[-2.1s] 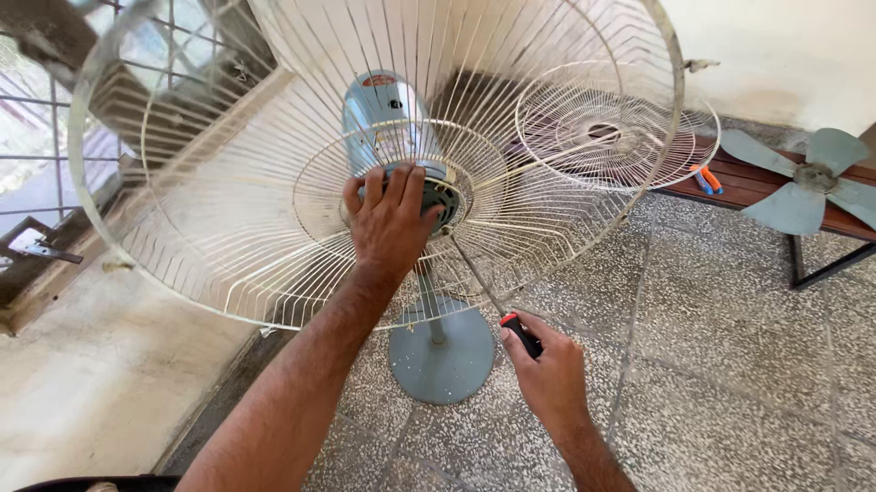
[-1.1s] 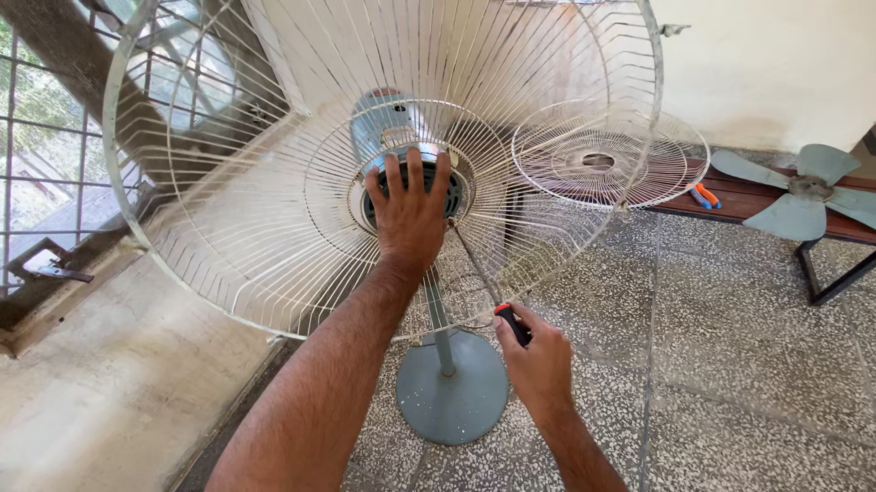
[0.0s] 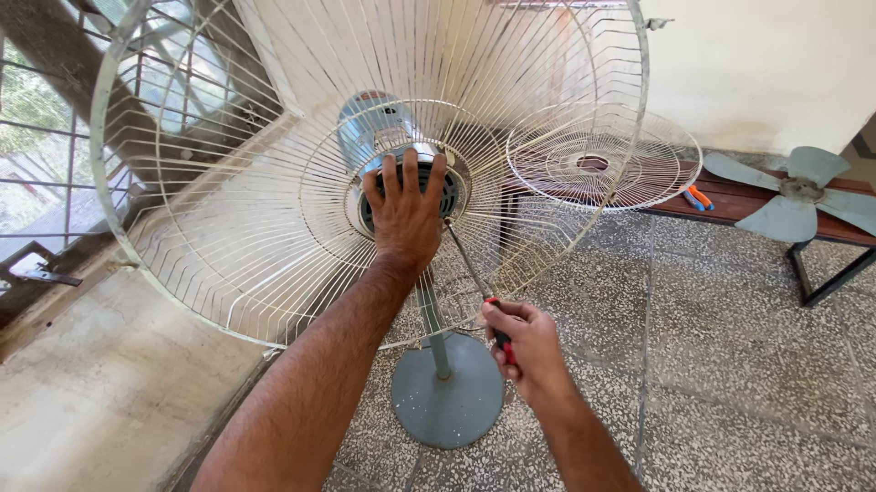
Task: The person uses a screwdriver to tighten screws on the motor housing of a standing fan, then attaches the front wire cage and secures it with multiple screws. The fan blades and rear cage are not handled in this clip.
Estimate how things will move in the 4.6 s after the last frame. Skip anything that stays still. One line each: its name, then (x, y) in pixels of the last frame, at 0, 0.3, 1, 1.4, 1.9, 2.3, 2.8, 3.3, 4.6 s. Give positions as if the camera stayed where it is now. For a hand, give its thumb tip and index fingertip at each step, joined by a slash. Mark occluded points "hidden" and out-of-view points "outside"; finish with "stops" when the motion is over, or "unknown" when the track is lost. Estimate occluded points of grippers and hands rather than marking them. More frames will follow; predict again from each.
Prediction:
screwdriver with red and black handle: (486, 294) (493, 283) (491, 279) (493, 274) (484, 274) (488, 272) (491, 271) (495, 263) (479, 259)
blue standing fan with wire cage: (408, 193) (406, 190) (407, 190) (405, 187) (404, 184) (412, 185) (410, 186) (409, 184) (403, 175)
right hand: (487, 309)/(489, 310) (498, 302)/(516, 296) (489, 307)/(511, 291) (497, 303)/(517, 282) (488, 296)/(507, 299) (496, 298)/(507, 296) (507, 300)/(512, 287) (506, 283)/(521, 274) (486, 276)/(497, 272)

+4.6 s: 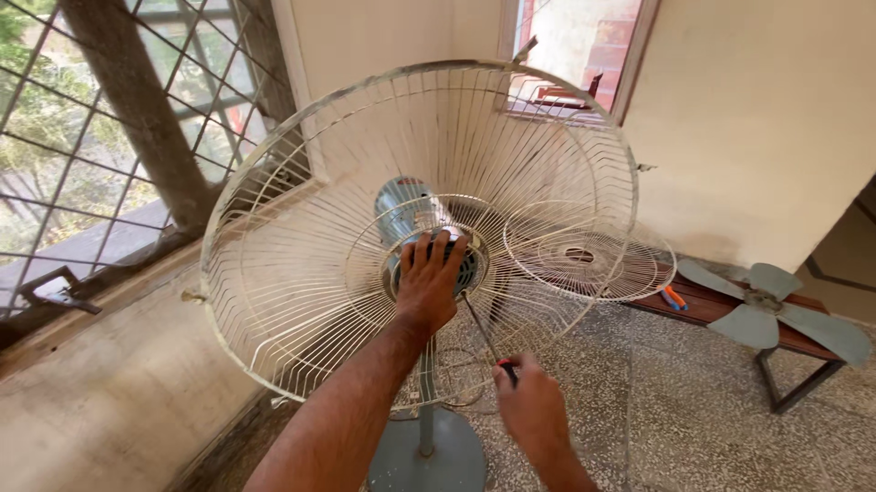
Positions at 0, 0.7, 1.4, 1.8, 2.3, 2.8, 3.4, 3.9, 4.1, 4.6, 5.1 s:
screwdriver with red and black handle: (494, 350) (495, 363) (500, 355) (498, 369) (502, 362) (498, 366) (501, 369) (514, 351) (536, 323) (485, 259) (499, 268)
left hand: (443, 290)/(464, 238) (443, 298)/(463, 241) (445, 302)/(463, 240) (447, 301)/(463, 241) (442, 298)/(464, 243) (442, 302)/(468, 245) (461, 284)/(451, 244) (465, 256)/(436, 242) (467, 254)/(438, 241) (456, 250)/(437, 241) (459, 248)/(440, 244)
right hand: (500, 367)/(510, 365) (501, 364)/(493, 374) (510, 382)/(521, 367) (500, 368)/(500, 386) (508, 356)/(498, 375) (496, 378)/(496, 387) (512, 370)/(497, 388) (522, 372)/(524, 367) (536, 341)/(543, 346) (471, 267)/(476, 264) (478, 264)/(472, 272)

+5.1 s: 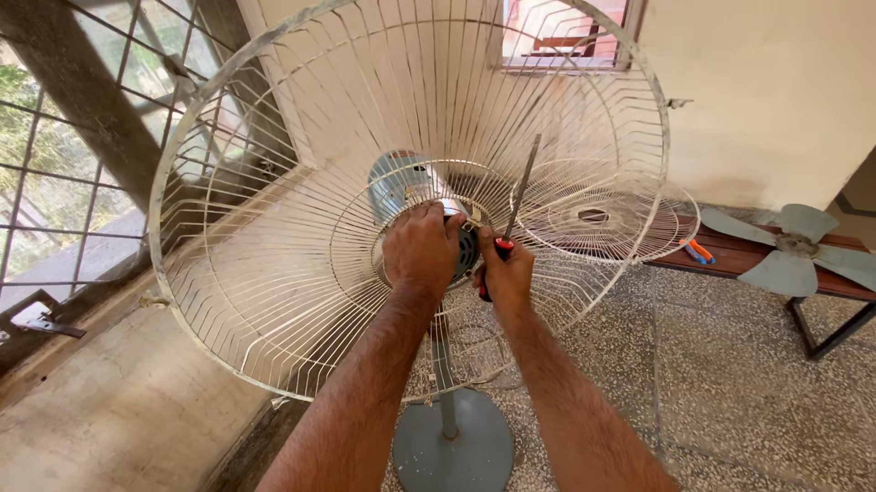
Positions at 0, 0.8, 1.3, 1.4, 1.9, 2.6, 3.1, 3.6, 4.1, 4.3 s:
screwdriver with red and black handle: (508, 235) (512, 229) (516, 217) (516, 212) (525, 223) (527, 242) (514, 244) (516, 253) (516, 293) (482, 331)
blue standing fan with wire cage: (430, 245) (429, 246) (447, 260) (445, 255) (450, 258) (440, 248) (433, 248) stops
left hand: (460, 217)/(437, 215) (446, 222)/(436, 221) (484, 241)/(455, 205) (500, 260)/(482, 210) (499, 247)/(496, 220) (464, 236)/(452, 208) (465, 224)/(445, 216) (459, 229)/(444, 221) (421, 248)/(422, 224) (384, 275)/(375, 259)
right hand: (483, 233)/(477, 242) (483, 227)/(480, 242) (491, 225)/(474, 237) (491, 234)/(474, 233) (496, 233)/(495, 237) (495, 241)/(493, 256) (485, 240)/(482, 269) (487, 243)/(486, 264) (492, 303)/(499, 321) (479, 365)/(477, 355)

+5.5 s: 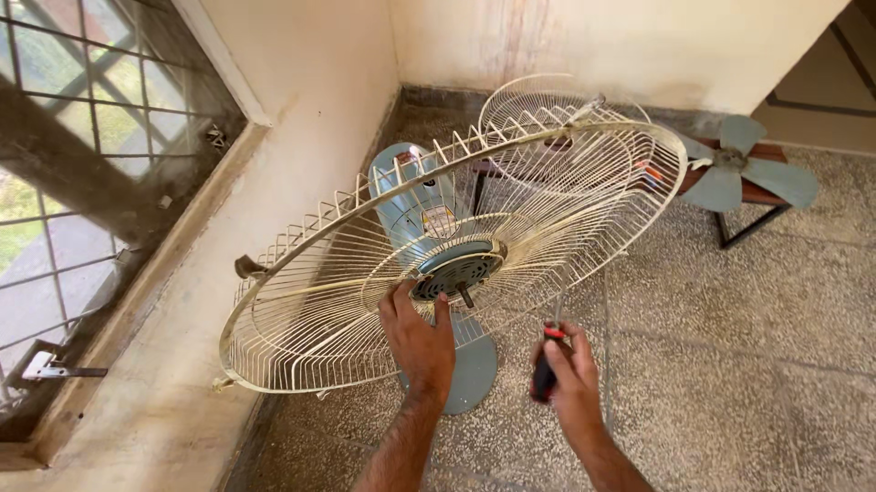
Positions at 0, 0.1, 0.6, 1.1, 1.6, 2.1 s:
screwdriver with red and black handle: (552, 336) (549, 330) (611, 373) outside outside hidden
blue standing fan with wire cage: (449, 268) (451, 269) (451, 294) (451, 294) hidden hidden
left hand: (443, 297)/(409, 279) (449, 302)/(417, 289) (629, 381)/(623, 390) outside outside unknown
right hand: (552, 347)/(548, 330) (538, 345)/(545, 323) (621, 415)/(632, 393) outside unknown

